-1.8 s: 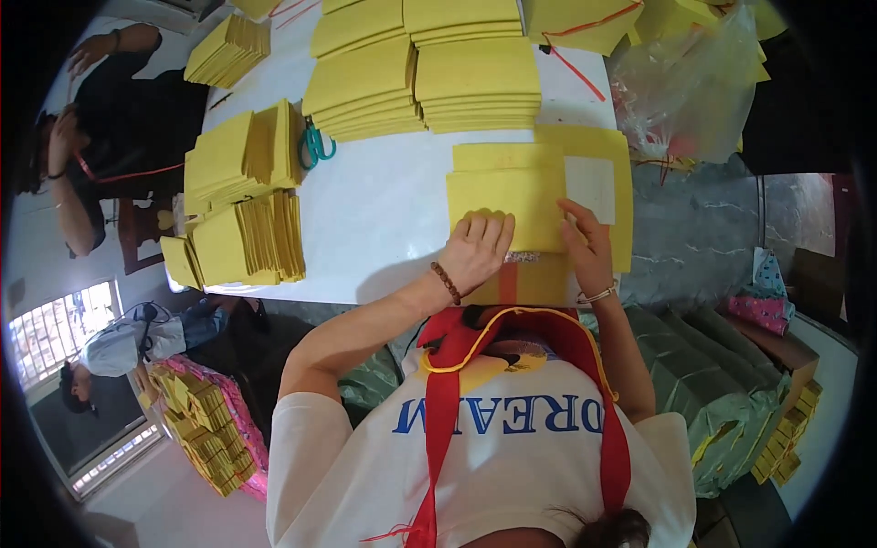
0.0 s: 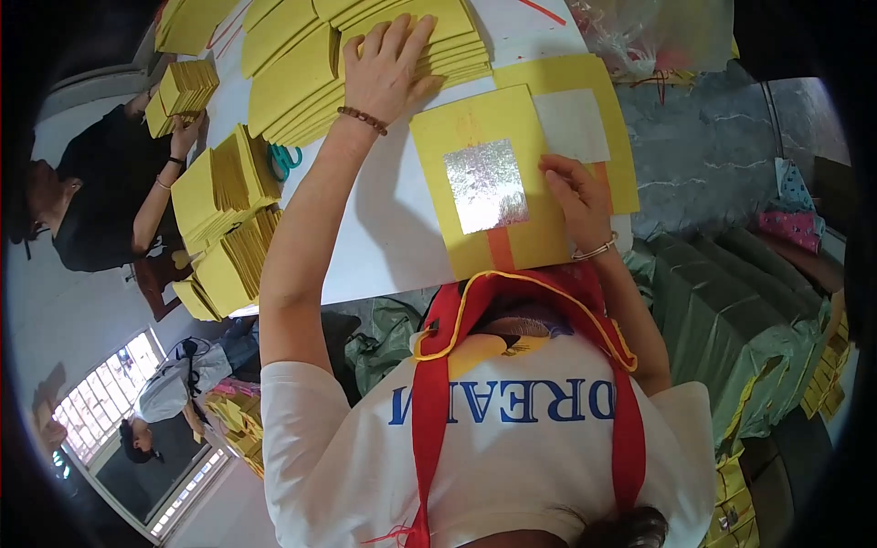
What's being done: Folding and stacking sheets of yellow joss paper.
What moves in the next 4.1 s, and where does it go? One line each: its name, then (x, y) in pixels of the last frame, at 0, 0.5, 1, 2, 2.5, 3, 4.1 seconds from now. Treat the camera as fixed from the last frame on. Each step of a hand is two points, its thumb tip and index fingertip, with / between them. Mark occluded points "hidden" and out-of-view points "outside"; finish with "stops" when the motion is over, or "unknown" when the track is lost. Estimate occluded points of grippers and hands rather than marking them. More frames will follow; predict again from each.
folded yellow joss paper: (408, 27) (407, 27) (408, 29) (411, 34) (399, 44) stops
left hand: (434, 74)/(432, 20) (427, 64)/(436, 26) (422, 60)/(429, 27) (441, 70)/(441, 38) (460, 131)/(467, 101) (463, 273)/(469, 254) (465, 245)/(466, 241)
right hand: (549, 177)/(542, 160) (547, 179)/(540, 164) (528, 135)/(522, 115) (506, 55)/(503, 48) (545, 168)/(535, 150) (555, 222)/(548, 206) (573, 205)/(549, 210)

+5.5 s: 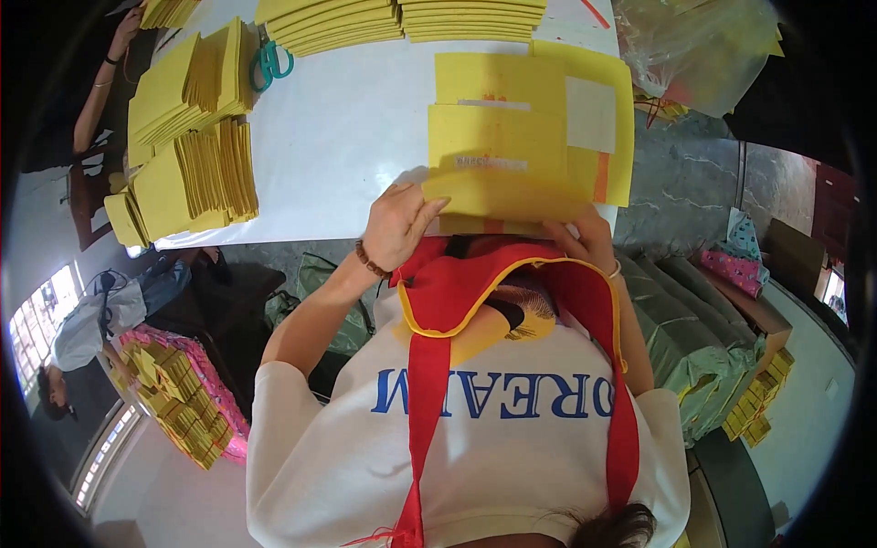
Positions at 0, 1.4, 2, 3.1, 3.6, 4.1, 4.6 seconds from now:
folded yellow joss paper: (499, 164) (494, 155) (496, 156) (494, 154) (511, 129) outside outside
left hand: (438, 210)/(447, 198) (508, 185)/(514, 143) (493, 187)/(505, 148) (483, 206)/(502, 171) (458, 151)/(499, 108) outside (468, 27)/outside
right hand: (550, 227)/(546, 208) (534, 181)/(538, 156) (499, 188)/(512, 142) (494, 196)/(510, 146) (596, 149)/(582, 128) (552, 113)/(533, 105) (511, 59)/(505, 37)

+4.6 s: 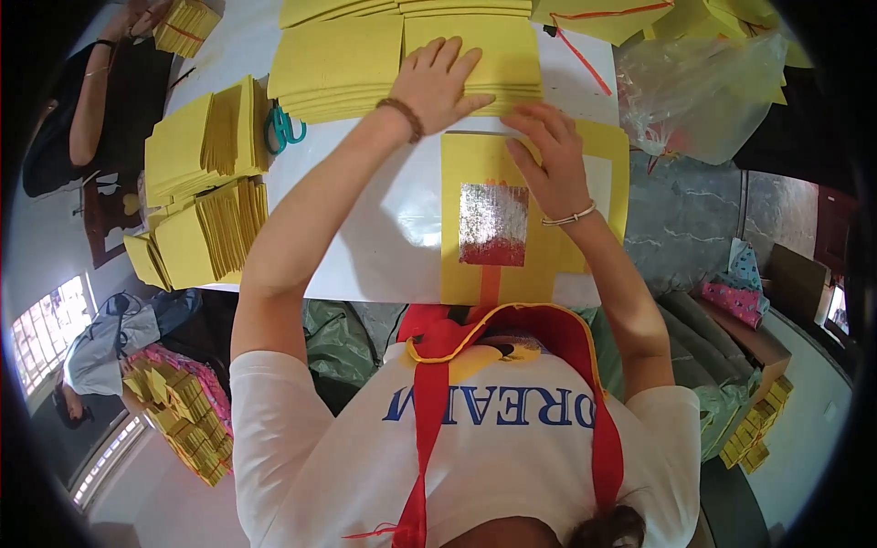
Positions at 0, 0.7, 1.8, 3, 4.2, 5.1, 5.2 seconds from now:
left hand: (473, 98)/(475, 52) (348, 94)/(335, 44) (343, 85)/(351, 51) (360, 97)/(356, 46) (458, 223)/(417, 185) (457, 200)/(438, 187) (460, 199)/(439, 184)
right hand: (512, 143)/(507, 119) (509, 123)/(507, 85) (557, 223)/(552, 213) (529, 236)/(525, 228) (569, 233)/(574, 208) (535, 238)/(550, 197) (536, 237)/(550, 196)

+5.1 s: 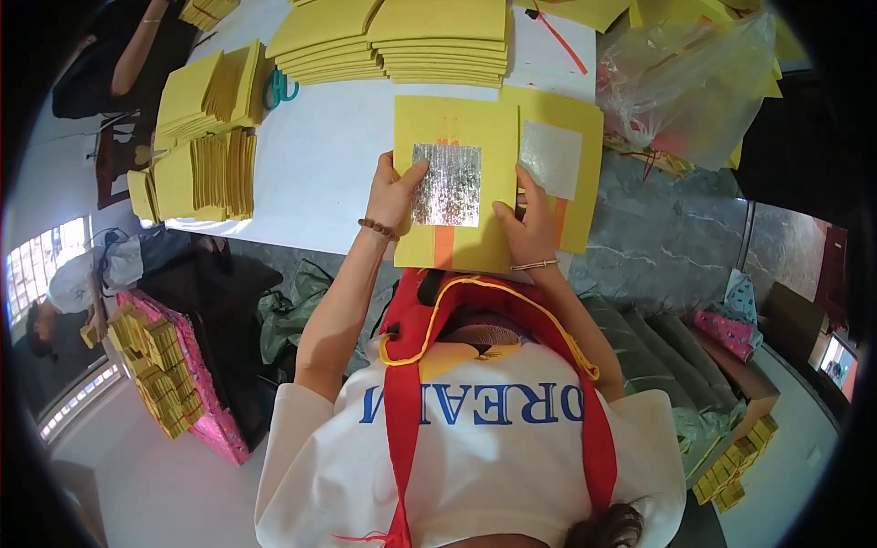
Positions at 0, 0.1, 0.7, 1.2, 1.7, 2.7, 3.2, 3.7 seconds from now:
folded yellow joss paper: hidden hidden hidden hidden hidden (463, 190) (464, 188) (459, 210)
stack of silver-foil joss sheets: (454, 184) (453, 183) (458, 186) (451, 126) stops
left hand: (422, 162)/(410, 152) (425, 161)/(412, 149) (426, 162)/(411, 144) (399, 214)/(400, 192) (429, 263)/(442, 245) (428, 233)/(431, 230) (414, 235)/(429, 201) (407, 245)/(424, 222)
right hand: (497, 207)/(518, 169) (498, 206)/(518, 168) (506, 209)/(525, 174) (519, 214)/(532, 182) (511, 217)/(508, 202) (538, 218)/(516, 204) (515, 226)/(518, 215) (507, 255)/(508, 228)

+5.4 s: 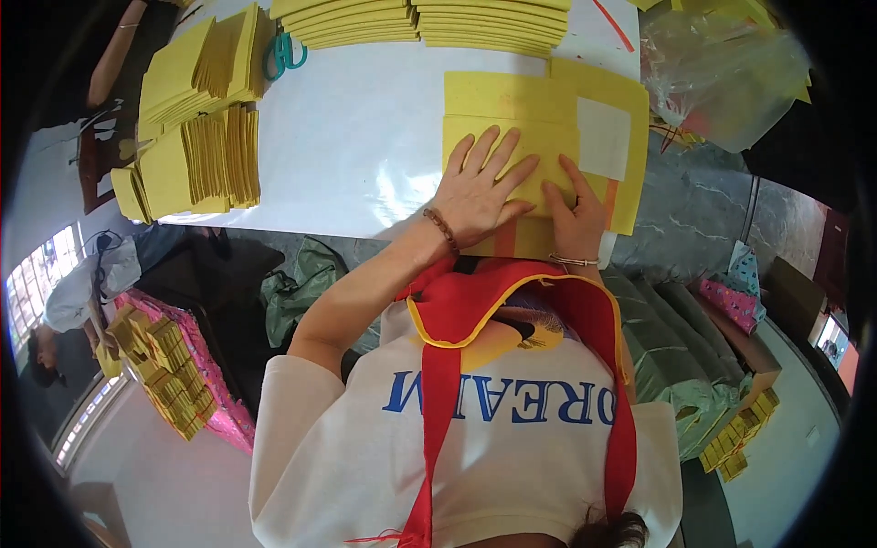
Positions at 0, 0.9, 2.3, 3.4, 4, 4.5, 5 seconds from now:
folded yellow joss paper: (510, 167) (509, 163) (368, 85) (367, 39) (371, 22) (381, 18) (369, 11)
stack of folded yellow paper: (345, 19) (345, 19) (345, 19) outside outside outside outside
left hand: (526, 205)/(536, 157) (500, 211)/(521, 179) (366, 112)/(376, 79) (368, 65)/(379, 27) (368, 44)/(381, 12) (368, 42)/(388, 0) (378, 67)/(388, 21)
right hand: (548, 187)/(563, 158) (512, 209)/(534, 169) (378, 40)/(376, 44) outside outside (515, 82)/(504, 63) (591, 160)/(593, 142)

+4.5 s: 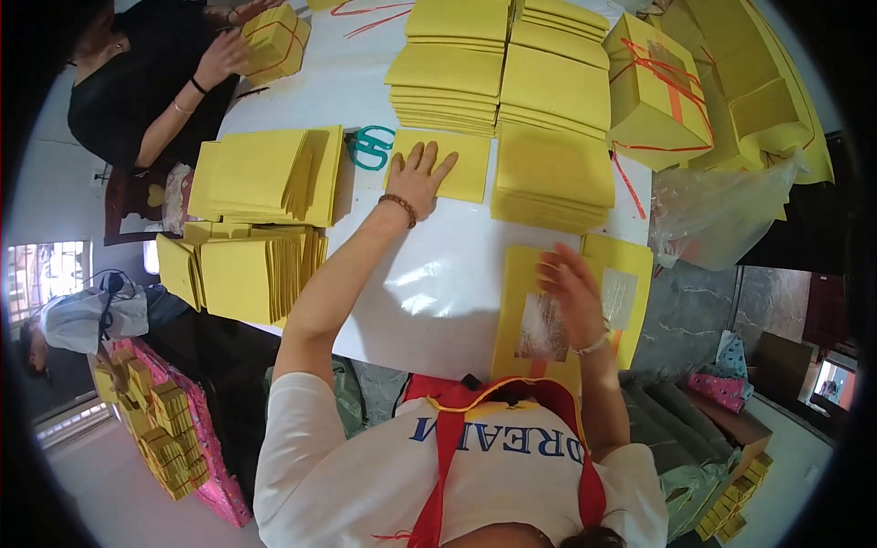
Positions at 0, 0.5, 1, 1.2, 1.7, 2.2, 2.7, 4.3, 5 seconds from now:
folded yellow joss paper: hidden hidden hidden hidden hidden (538, 321) (539, 319) (541, 313) (547, 337)
stack of silver-foil joss sheets: (540, 323) (540, 323) (539, 316) (531, 309) (526, 362) stops
left hand: (429, 191)/(452, 154) (444, 229)/(460, 188) (498, 334)/(493, 296) (490, 329)/(485, 294) (501, 380)/(513, 368) (505, 365)/(504, 358) (502, 357)/(503, 353) (498, 323)/(494, 322) (504, 342)/(497, 330)
right hand: (560, 270)/(551, 247) (603, 320)/(605, 303) (575, 336)/(585, 310) (570, 332)/(581, 305) (564, 353)/(560, 340) (588, 343)/(565, 335) (588, 343)/(564, 334) (570, 337)/(596, 304) (570, 356)/(598, 318)

